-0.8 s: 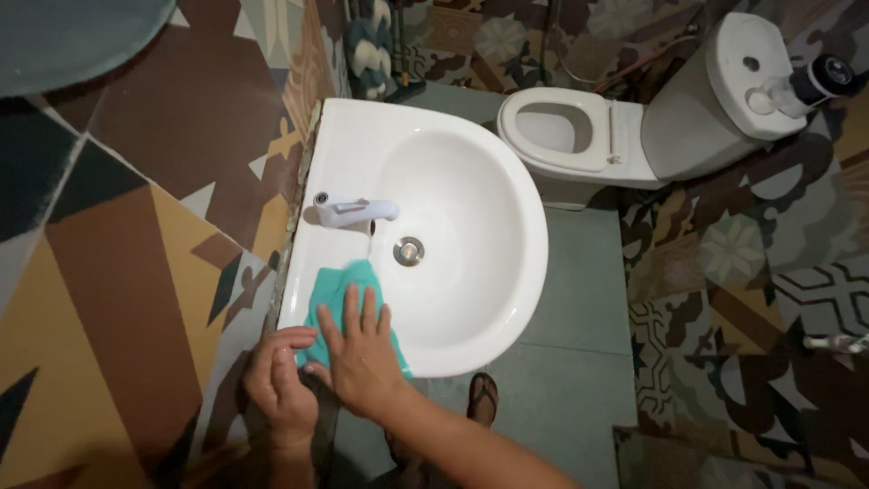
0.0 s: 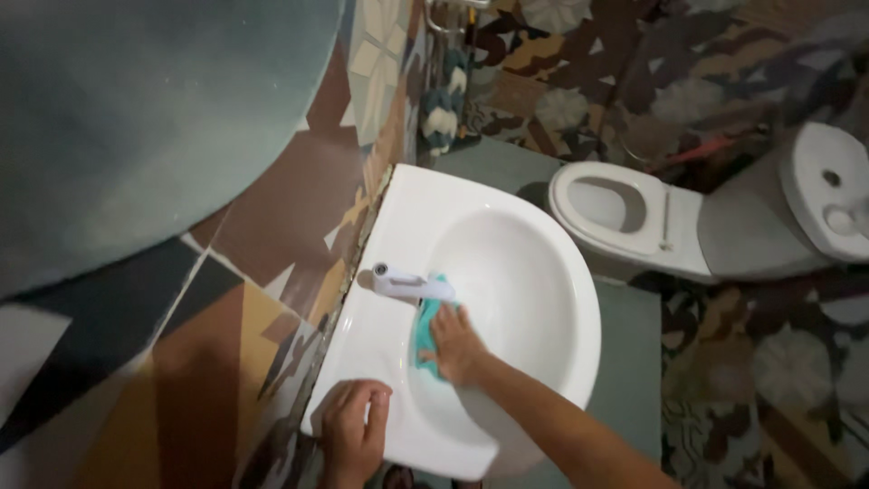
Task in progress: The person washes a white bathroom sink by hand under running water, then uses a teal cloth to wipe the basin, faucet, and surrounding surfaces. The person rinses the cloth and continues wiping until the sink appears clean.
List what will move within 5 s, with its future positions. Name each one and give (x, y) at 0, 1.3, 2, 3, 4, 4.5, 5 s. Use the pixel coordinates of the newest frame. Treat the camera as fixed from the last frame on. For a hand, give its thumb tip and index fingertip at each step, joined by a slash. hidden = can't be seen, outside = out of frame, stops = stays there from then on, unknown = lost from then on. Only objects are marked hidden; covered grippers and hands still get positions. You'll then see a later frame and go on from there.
teal cloth: (433, 330) (432, 399) (504, 445) (618, 482) outside (763, 432) (750, 389)
left hand: (380, 390)/(384, 394) (382, 377)/(383, 383) (484, 419)/(482, 417) outside/(610, 468) (743, 483)/(746, 467) (757, 427)/(752, 425) (759, 410)/(740, 392)
right hand: (429, 358)/(435, 324) (420, 409)/(434, 392) (489, 477)/(515, 412) outside/(616, 443) outside/(842, 462) (848, 388)/(851, 388) (783, 347)/(776, 341)

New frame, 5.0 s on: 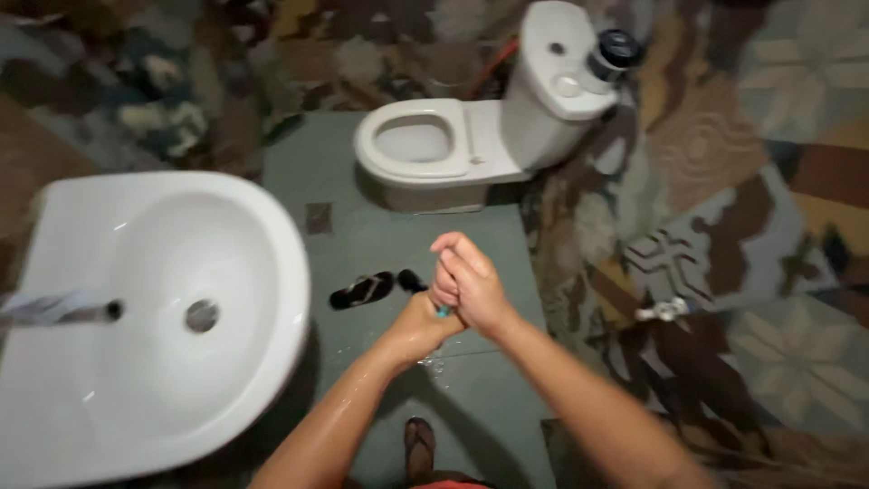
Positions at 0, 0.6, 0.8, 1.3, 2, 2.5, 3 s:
teal cloth: (443, 310) (519, 338) (521, 340) (561, 349) (575, 329) (577, 353) (582, 363)
white plastic spigot handle: (669, 310) (638, 309) (632, 314) (644, 315) (667, 267) stops
left hand: (465, 324)/(456, 310) (507, 326)/(497, 332) (513, 328)/(511, 328) (569, 335)/(555, 329) (576, 323)/(583, 325) (572, 346)/(562, 339) (582, 331)/(574, 344)
right hand: (446, 257)/(439, 254) (619, 317)/(643, 310) (611, 322)/(624, 323) (607, 334)/(623, 331) (619, 361)/(629, 346) (595, 314)/(571, 315) (604, 364)/(593, 355)

